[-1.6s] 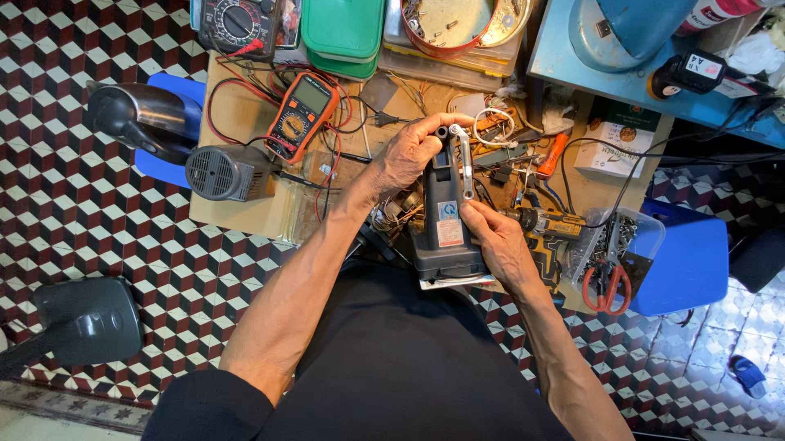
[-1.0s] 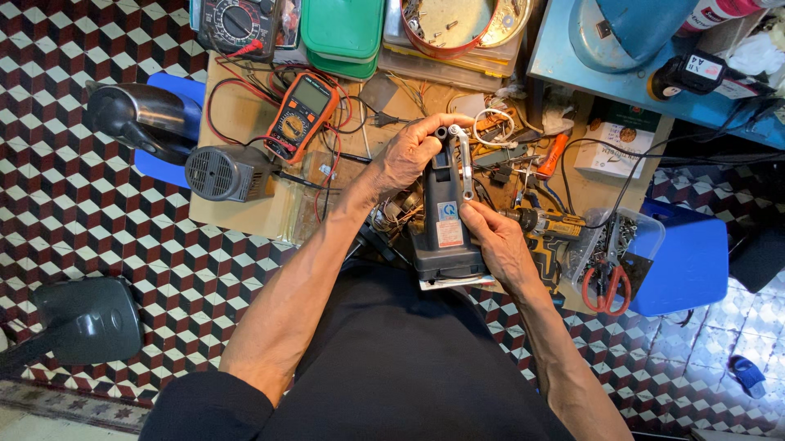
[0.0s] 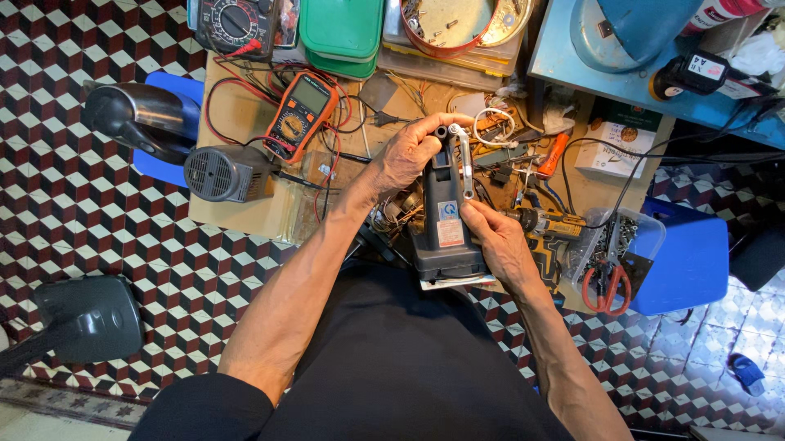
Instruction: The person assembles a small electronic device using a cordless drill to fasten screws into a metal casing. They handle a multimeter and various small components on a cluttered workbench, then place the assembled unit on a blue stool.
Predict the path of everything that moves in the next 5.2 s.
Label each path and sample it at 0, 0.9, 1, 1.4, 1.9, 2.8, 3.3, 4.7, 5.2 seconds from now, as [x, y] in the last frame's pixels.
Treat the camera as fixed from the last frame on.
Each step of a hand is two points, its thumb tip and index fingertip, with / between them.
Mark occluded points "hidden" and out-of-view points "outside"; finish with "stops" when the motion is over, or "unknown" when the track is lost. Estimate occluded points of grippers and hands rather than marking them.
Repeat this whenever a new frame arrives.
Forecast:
black fan body with gold and red control panel: [446, 218] [506, 226] [505, 224] [506, 230] [516, 237] [529, 307] [677, 252] [544, 97] [535, 199]
left hand: [438, 143]/[471, 122] [483, 178]/[479, 153] [500, 185]/[493, 156] [540, 191]/[518, 165] [569, 198]/[552, 176] [536, 210]/[556, 136] [701, 221]/[687, 206] [508, 125]/[473, 47] [483, 226]/[470, 144]
right hand: [468, 210]/[457, 204] [588, 265]/[565, 239] [565, 259]/[557, 237] [520, 229]/[533, 214] [532, 232]/[534, 217] [559, 321]/[571, 296] [732, 253]/[726, 213] outside [733, 150]/[698, 151]

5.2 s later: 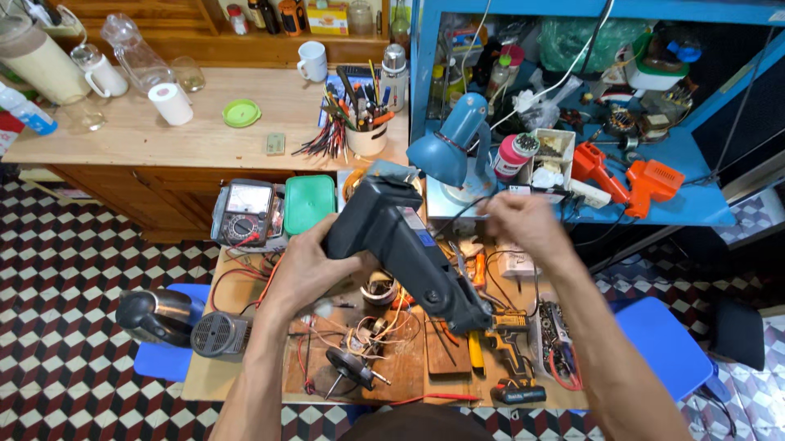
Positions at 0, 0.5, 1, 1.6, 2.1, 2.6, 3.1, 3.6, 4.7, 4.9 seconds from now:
black fan body with gold and red control panel: [392, 243] [368, 228] [373, 216] [403, 247] [390, 245] [418, 266] [397, 251] [384, 235] [460, 310] [472, 312]
left hand: [367, 257]/[356, 227] [363, 232]/[352, 219] [365, 237]/[340, 217] [384, 266]/[371, 245] [392, 252]/[387, 248] [391, 252]/[409, 252] [368, 241]/[389, 229] [357, 218]/[386, 216] [445, 293]/[454, 282] [455, 293]/[473, 286]
right hand: [488, 207]/[481, 214] [436, 256]/[436, 274] [408, 265]/[402, 253] [452, 221]/[459, 217] [395, 272]/[393, 241] [406, 295]/[399, 274] [481, 331]/[449, 320] [476, 350]/[474, 366] [536, 377]/[503, 350] [539, 434]/[491, 390]

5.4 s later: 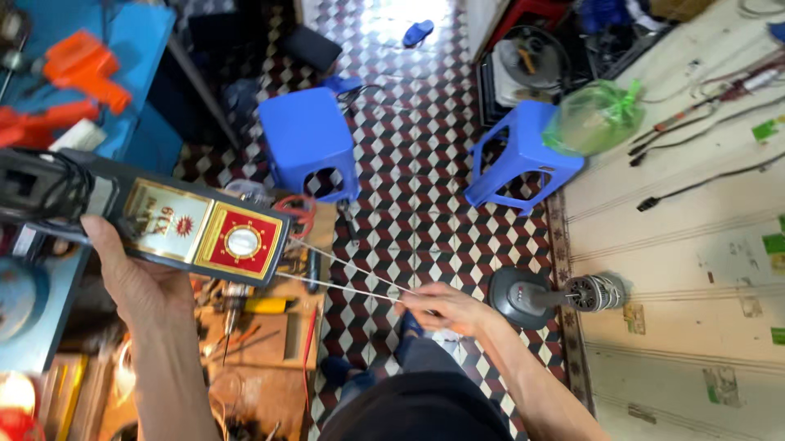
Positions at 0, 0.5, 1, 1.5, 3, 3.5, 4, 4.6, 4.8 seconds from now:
black fan body with gold and red control panel: [147, 214] [414, 160] [586, 128] [566, 99] [568, 106] [587, 70] [587, 70] hidden hidden
green plastic bag with contents: [595, 119] [595, 119] [595, 119] [595, 119] [620, 93] [635, 56] [635, 56] hidden hidden
left hand: [88, 227]/[122, 199] [355, 156]/[367, 154] [541, 123]/[524, 130] [540, 102]/[523, 113] [560, 136]/[519, 128] [531, 92]/[533, 113] [573, 23]/[577, 28] [465, 234]/[476, 211] [459, 325]/[455, 295]
right hand: [406, 296]/[399, 315] [541, 266]/[533, 264] [611, 218]/[599, 221] [627, 123]/[628, 126] [624, 97]/[634, 91] [607, 59]/[611, 55] [537, 80]/[529, 68] [461, 189]/[451, 196] [454, 243]/[441, 246]

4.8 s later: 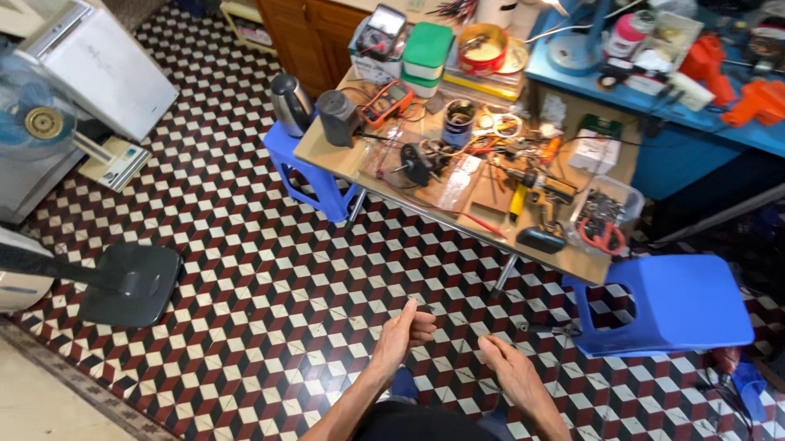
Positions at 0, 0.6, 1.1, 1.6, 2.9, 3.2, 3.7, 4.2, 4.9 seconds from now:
yellow and black cordless drill: [548, 198] [548, 198] [548, 198] [548, 198] [549, 145] [536, 128] [534, 128] [535, 128] [534, 115]
fan motor with round black cover and shaft: [417, 164] [417, 164] [409, 167] [410, 194] [451, 159] [452, 159] [455, 158] stops
left hand: [408, 302]/[432, 322] [370, 234]/[378, 240] [397, 173]/[391, 154] [403, 194]/[401, 183] [442, 153]/[439, 155] [443, 151]/[440, 154] [445, 152]/[442, 154] [447, 147]/[443, 150] [448, 148]/[444, 144]
right hand: [482, 339]/[482, 340] [465, 200]/[465, 205] [427, 165]/[424, 153] [524, 241]/[539, 238] [528, 152]/[530, 152] [518, 134]/[521, 140] [516, 137]/[519, 142] [518, 135]/[523, 143] [518, 128]/[521, 132]

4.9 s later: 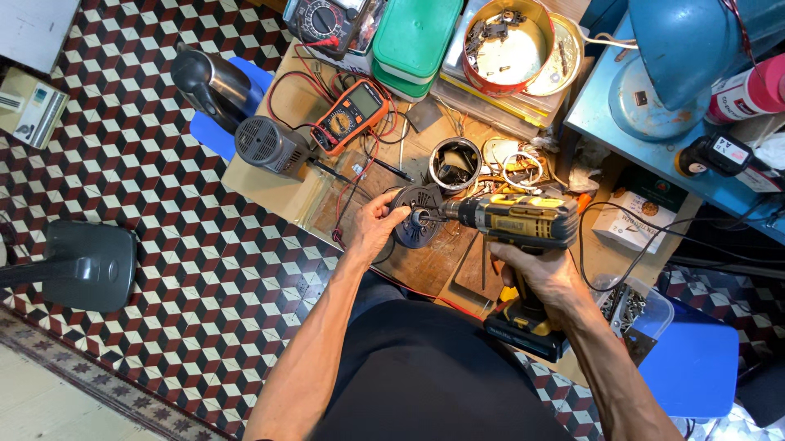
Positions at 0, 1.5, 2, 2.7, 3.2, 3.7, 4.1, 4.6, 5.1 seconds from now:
yellow and black cordless drill: [521, 227] [517, 234] [513, 241] [519, 278] [512, 277] [507, 279] [518, 261] stops
left hand: [406, 211]/[404, 193] [410, 211]/[411, 202] [408, 210]/[408, 204] [402, 212]/[398, 207] stops
right hand: [491, 251]/[497, 250] [483, 252]/[488, 257] [479, 261]/[488, 245] [487, 293]/[490, 291] [482, 294]/[486, 288] [476, 296]/[481, 285] [484, 274]/[487, 273] [480, 269]/[485, 254] [481, 276]/[486, 265]

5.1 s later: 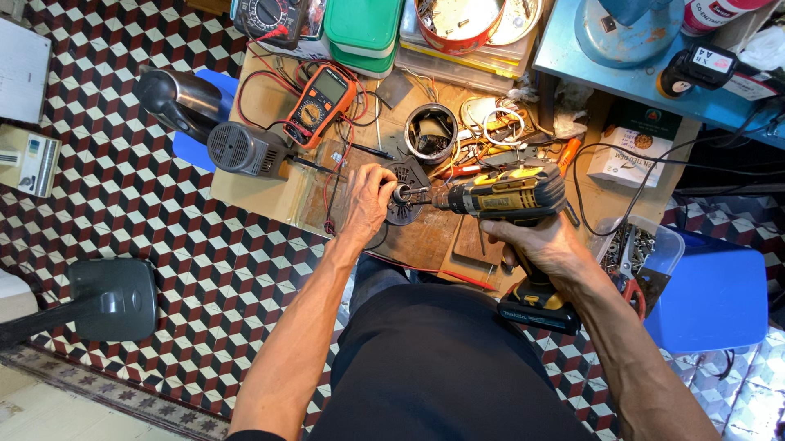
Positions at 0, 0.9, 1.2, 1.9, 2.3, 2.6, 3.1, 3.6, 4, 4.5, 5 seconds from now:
yellow and black cordless drill: [515, 201] [512, 221] [536, 236] [536, 202] stops
fan motor with round black cover and shaft: [402, 194] [399, 195] [397, 196] [405, 190] [406, 188] [406, 190] [408, 189] [410, 175] [421, 169] [428, 170] [431, 159]
left hand: [394, 185]/[390, 180] [389, 183]/[386, 179] [389, 185]/[385, 181] [394, 180]/[391, 175] [396, 177]/[393, 172] [397, 179]/[393, 174] [399, 179]/[395, 175] [405, 161]/[398, 152] [410, 146]/[405, 143] [416, 150]/[412, 138] [419, 146]/[416, 132]
right hand: [483, 229]/[488, 217] [482, 242]/[489, 245] [512, 252]/[507, 251] [517, 223]/[527, 213] [414, 199]/[417, 196] [417, 203]/[421, 202] [419, 205]/[420, 203] [406, 150]/[405, 146] [420, 145]/[420, 145] [424, 145]/[425, 145] [487, 36]/[484, 33]

